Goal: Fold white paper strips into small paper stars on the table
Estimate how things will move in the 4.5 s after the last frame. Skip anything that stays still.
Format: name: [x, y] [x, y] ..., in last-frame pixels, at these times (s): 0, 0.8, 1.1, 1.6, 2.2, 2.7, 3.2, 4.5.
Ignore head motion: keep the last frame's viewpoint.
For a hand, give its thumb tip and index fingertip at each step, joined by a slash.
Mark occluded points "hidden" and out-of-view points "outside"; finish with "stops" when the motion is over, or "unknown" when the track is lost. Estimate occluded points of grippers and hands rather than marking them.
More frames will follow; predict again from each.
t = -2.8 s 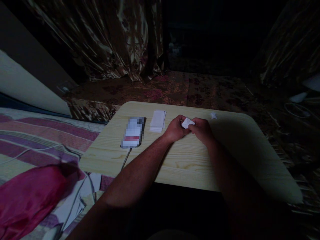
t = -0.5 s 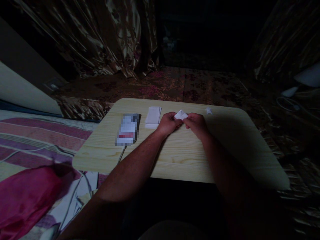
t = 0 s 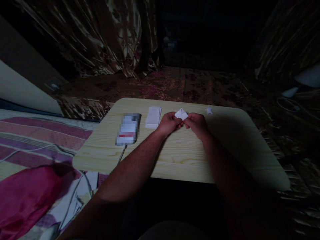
folded white paper piece: [181, 115] [182, 114] [182, 114] [183, 116] [183, 116] [184, 117] [184, 118] [181, 122]
left hand: [183, 121]/[181, 120] [184, 120]/[182, 120] [184, 121]/[182, 121] [185, 124]/[182, 117] [186, 126]/[183, 118] [187, 126]/[184, 119] [185, 125]/[184, 119] [182, 116]/[183, 115]

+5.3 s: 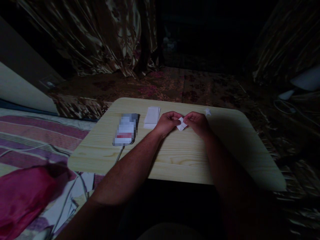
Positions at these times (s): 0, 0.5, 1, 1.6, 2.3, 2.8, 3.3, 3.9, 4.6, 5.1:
left hand: [183, 123]/[182, 118] [182, 125]/[181, 119] [182, 125]/[181, 120] [183, 123]/[181, 119] [182, 121]/[181, 121] [184, 120]/[182, 120] [184, 121]/[182, 120] [182, 116]/[180, 118] stops

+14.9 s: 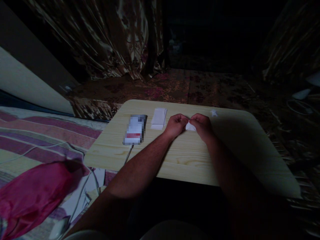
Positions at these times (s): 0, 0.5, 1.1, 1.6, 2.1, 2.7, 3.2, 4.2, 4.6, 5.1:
folded white paper piece: [190, 126] [189, 125] [189, 123] [187, 120] [188, 116] [183, 115] [185, 119] [185, 122] [184, 126] [186, 131]
left hand: [189, 120]/[187, 122] [188, 119]/[187, 121] [187, 118]/[186, 120] [184, 117]/[183, 118] [185, 114]/[183, 117] [186, 119]/[182, 112] [186, 116]/[184, 114] [188, 119]/[186, 119] [188, 122]/[187, 122] [189, 127]/[189, 127]
right hand: [190, 121]/[191, 122] [189, 120]/[190, 121] [188, 122]/[189, 122] [186, 123]/[188, 122] [188, 120]/[190, 122] [189, 119]/[193, 115] [188, 119]/[191, 118] [190, 120]/[190, 118] [189, 124]/[190, 123] [192, 129]/[191, 126]

